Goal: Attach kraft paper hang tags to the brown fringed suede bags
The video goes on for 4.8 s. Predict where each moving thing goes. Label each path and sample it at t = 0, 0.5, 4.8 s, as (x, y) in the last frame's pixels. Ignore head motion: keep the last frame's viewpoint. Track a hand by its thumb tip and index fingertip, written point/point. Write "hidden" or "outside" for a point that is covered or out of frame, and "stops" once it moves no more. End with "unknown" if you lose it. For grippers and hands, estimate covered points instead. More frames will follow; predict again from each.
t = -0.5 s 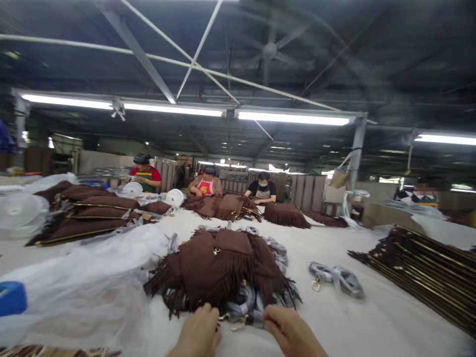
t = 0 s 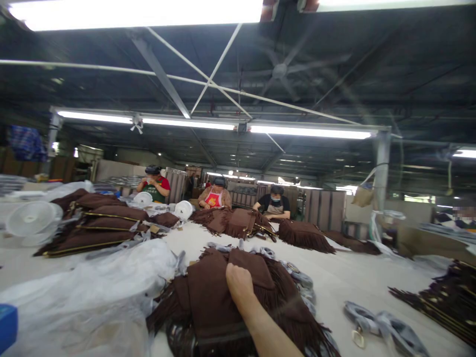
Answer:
brown fringed suede bag: (249, 288) (294, 347) outside
right hand: (231, 273)/(229, 272) outside unknown

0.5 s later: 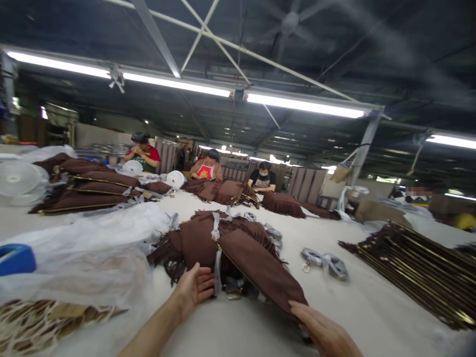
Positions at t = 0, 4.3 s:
brown fringed suede bag: (259, 268) (238, 320)
left hand: (206, 269)/(214, 277) outside
right hand: (310, 335)/(290, 322) outside

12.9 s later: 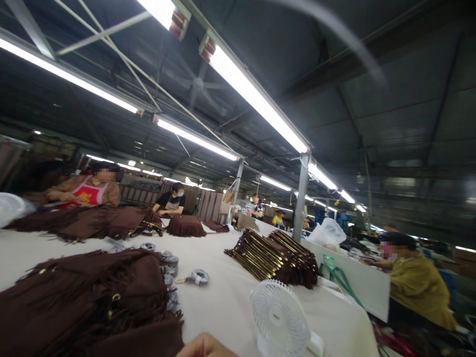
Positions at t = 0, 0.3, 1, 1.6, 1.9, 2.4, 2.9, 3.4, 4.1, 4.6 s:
brown fringed suede bag: (138, 340) (138, 340) (138, 340) (138, 340) (138, 340) (138, 340) (138, 340) (138, 340) (138, 340) outside

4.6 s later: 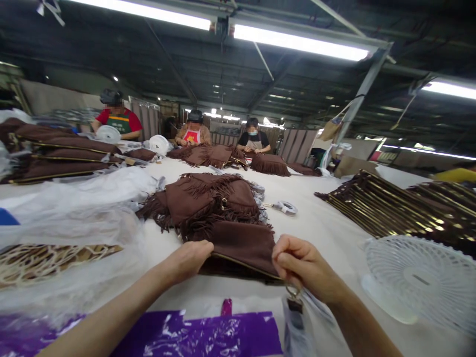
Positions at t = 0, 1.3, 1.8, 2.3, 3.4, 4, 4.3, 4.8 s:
brown fringed suede bag: (239, 248) (244, 245) (244, 246) (244, 246) (246, 238) stops
coiled plastic-wrapped strap with gold clasp: (309, 332) (230, 287) (231, 282) (231, 282) (226, 262) stops
left hand: (207, 255)/(208, 262) (205, 232)/(215, 230) (207, 248)/(212, 250) (211, 247)/(215, 253) (217, 248)/(218, 251) (223, 242)/(218, 250) (218, 235)/(213, 246) (215, 241)/(213, 253)
right hand: (272, 256)/(275, 261) (215, 253)/(216, 254) (216, 253)/(219, 256) (216, 250)/(218, 254) (234, 218)/(226, 225) (221, 231)/(219, 238) (220, 233)/(218, 240) (219, 240)/(215, 247)

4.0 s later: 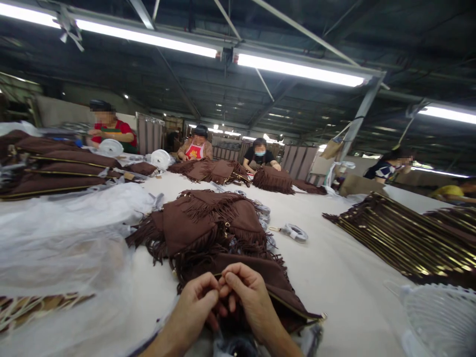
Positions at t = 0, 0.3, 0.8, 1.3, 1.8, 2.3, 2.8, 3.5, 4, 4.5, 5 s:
brown fringed suede bag: (257, 283) (257, 283) (253, 283) (250, 285) (246, 284) (246, 295) (243, 292) (240, 287) (236, 286) (229, 293) (226, 292)
coiled plastic-wrapped strap with gold clasp: (238, 346) (238, 346) (238, 346) (238, 346) (238, 346) outside (237, 338) hidden hidden hidden hidden
left hand: (228, 288)/(221, 297) (221, 278)/(214, 291) (217, 284)/(215, 300) (214, 286)/(213, 301) (213, 287)/(215, 299) (207, 313)/(221, 293) (206, 299)/(213, 310) (194, 321)/(202, 335) outside/(268, 356) (297, 348)/(299, 325) (291, 325)/(291, 324)
right hand: (226, 273)/(222, 279) (225, 275)/(222, 282) (222, 283)/(217, 292) (222, 286)/(218, 299) (222, 289)/(217, 298) outside (242, 345)/(241, 335) (253, 326)/(250, 334) (313, 329)/(307, 337) (314, 337)/(313, 338) (317, 327)/(322, 326)

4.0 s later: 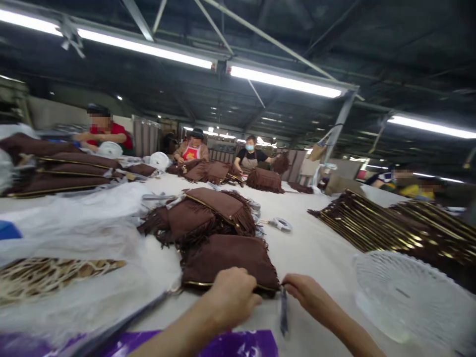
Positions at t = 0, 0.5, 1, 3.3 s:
left hand: (257, 298)/(251, 299) (272, 295)/(275, 283) (269, 280)/(269, 281) (78, 279)/(95, 276)
right hand: (286, 285)/(281, 292) (284, 286)/(285, 289) (286, 279)/(290, 280) (97, 306)/(67, 314)

